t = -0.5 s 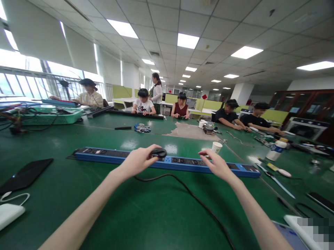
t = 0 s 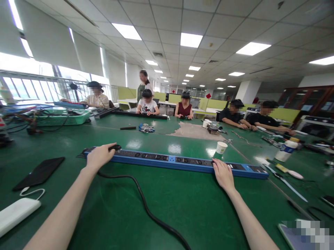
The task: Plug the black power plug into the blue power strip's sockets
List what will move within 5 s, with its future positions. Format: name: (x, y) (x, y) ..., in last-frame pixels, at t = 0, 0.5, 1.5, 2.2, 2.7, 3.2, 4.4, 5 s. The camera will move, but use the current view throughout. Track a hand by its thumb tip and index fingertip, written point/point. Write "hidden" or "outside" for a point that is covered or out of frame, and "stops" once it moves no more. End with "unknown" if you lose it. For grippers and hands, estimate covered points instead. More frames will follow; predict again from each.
black power plug with cord: (115, 148) (116, 150) (114, 142) (119, 146) (122, 147) (122, 147) (124, 148) (126, 138)
left hand: (115, 149)/(114, 144) (118, 151)/(115, 147) (118, 143)/(114, 141) (123, 148)/(123, 146) (126, 146)/(123, 146) (125, 147)/(123, 143) (128, 147)/(125, 147) (130, 139)/(127, 137)

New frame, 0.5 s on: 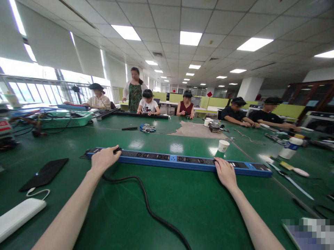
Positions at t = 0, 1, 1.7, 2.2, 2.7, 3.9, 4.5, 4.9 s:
black power plug with cord: (117, 151) (115, 143) (120, 147) (123, 148) (124, 147) (125, 148) (127, 139) (131, 147)
left hand: (120, 151)/(117, 147) (119, 143)/(116, 142) (124, 148)/(124, 147) (127, 147)/(124, 147) (126, 147)/(125, 143) (129, 147)/(126, 148) (130, 139)/(128, 137) (135, 146)/(132, 146)

